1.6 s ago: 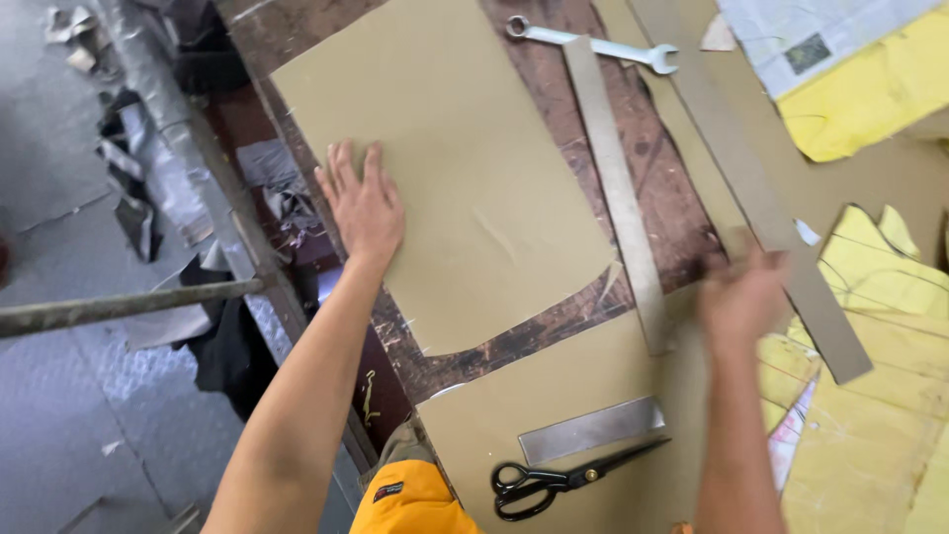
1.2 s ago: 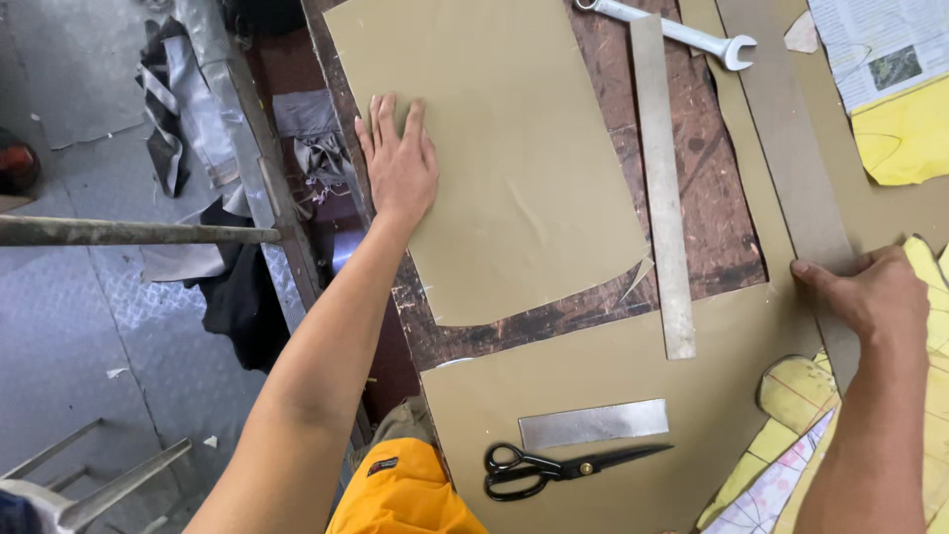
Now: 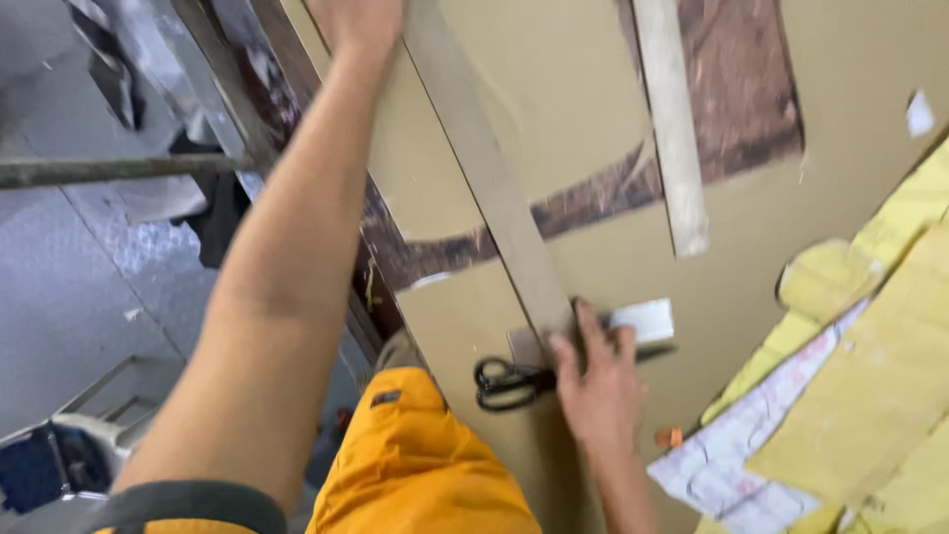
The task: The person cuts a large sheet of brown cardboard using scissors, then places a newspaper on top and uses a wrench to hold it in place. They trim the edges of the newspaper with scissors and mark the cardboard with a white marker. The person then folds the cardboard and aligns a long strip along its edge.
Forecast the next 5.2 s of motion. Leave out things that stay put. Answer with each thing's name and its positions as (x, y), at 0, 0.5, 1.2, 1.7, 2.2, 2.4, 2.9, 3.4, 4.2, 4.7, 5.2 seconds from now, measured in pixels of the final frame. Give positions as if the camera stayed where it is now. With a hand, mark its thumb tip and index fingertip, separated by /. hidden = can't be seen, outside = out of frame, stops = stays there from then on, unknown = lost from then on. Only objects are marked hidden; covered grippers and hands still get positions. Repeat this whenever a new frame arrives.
long metal ruler: (469, 133) (477, 167) (483, 194) (476, 171) (462, 74) (458, 73) (462, 71) (486, 99) (489, 101) (481, 83) (475, 98)
black scissors: (552, 375) (552, 375) (617, 435) (839, 421) stops
flat rectangular steel blade: (608, 329) (604, 342) hidden hidden hidden hidden hidden (865, 426) stops
right hand: (564, 355)/(588, 312) (617, 397)/(625, 336) (669, 460)/(677, 439) (680, 406)/(728, 385) (557, 359)/(591, 327) (557, 361)/(589, 330) (565, 355)/(600, 320) (560, 356)/(595, 322) (568, 359)/(600, 323) (569, 365)/(602, 329) (564, 371)/(595, 335)

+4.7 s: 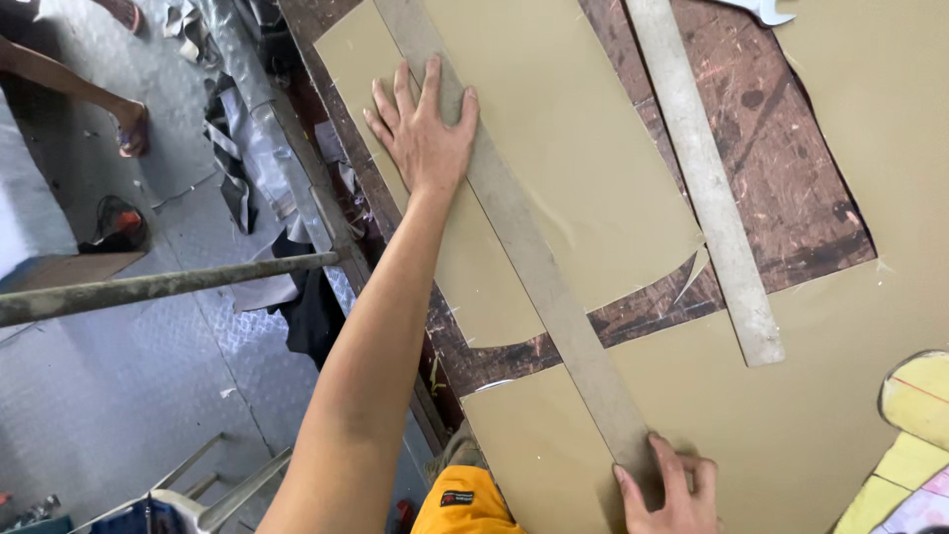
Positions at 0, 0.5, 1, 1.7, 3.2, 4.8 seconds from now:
long metal ruler: (512, 220) (507, 230) (517, 240) (516, 223) (449, 161) (495, 203)
white marker: hidden hidden hidden (722, 512) (395, 7) (613, 378)
left hand: (469, 101)/(432, 64) (468, 104)/(432, 66) (469, 109)/(433, 84) (454, 91)/(424, 48) (455, 162)/(407, 59) (475, 159)/(436, 66)
right hand: (623, 479)/(656, 441) (617, 485)/(650, 447) (629, 477)/(661, 443) (740, 448)/(723, 416) outside (550, 412)/(599, 378)

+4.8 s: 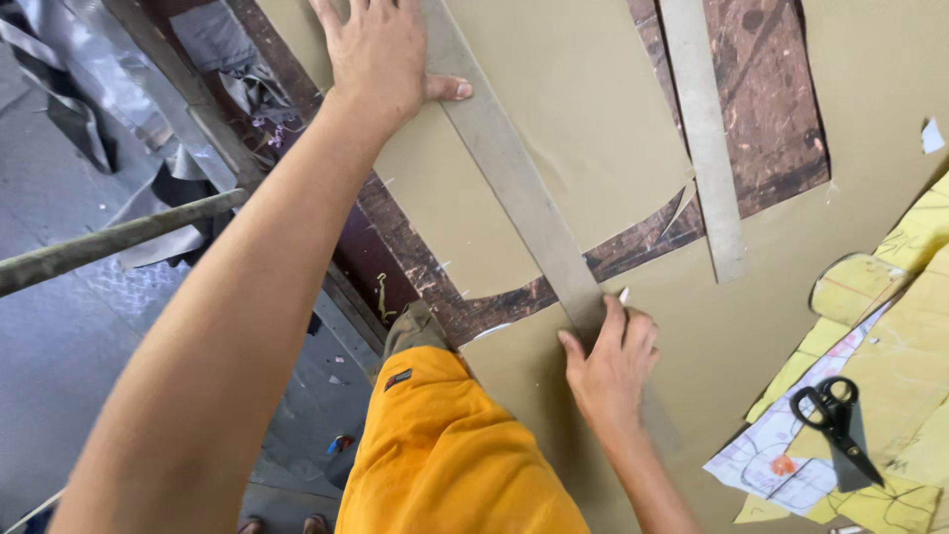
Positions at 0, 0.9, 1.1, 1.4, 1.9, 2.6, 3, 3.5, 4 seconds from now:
short metal ruler: (697, 96) (697, 96) (697, 96) (704, 59) (785, 40) (767, 15) stops
long metal ruler: (497, 145) (623, 243) (803, 315) (849, 382) (639, 358) (444, 215) (477, 238) (470, 240) (467, 239)
left hand: (464, 95)/outside (320, 260)/(323, 227) (408, 163)/(442, 133) (657, 53)/(724, 14) (787, 47)/(843, 19) (629, 168)/(686, 137) (613, 172)/(670, 137) (619, 167)/(682, 133) (618, 165)/(677, 132)
right hand: (570, 334)/(611, 299) (609, 404)/(609, 406) (676, 474)/(673, 474) (658, 507)/(654, 503) (467, 462)/(459, 460) (266, 366)/(257, 373) (278, 364)/(266, 369) (285, 353)/(282, 355) (284, 355)/(282, 355)

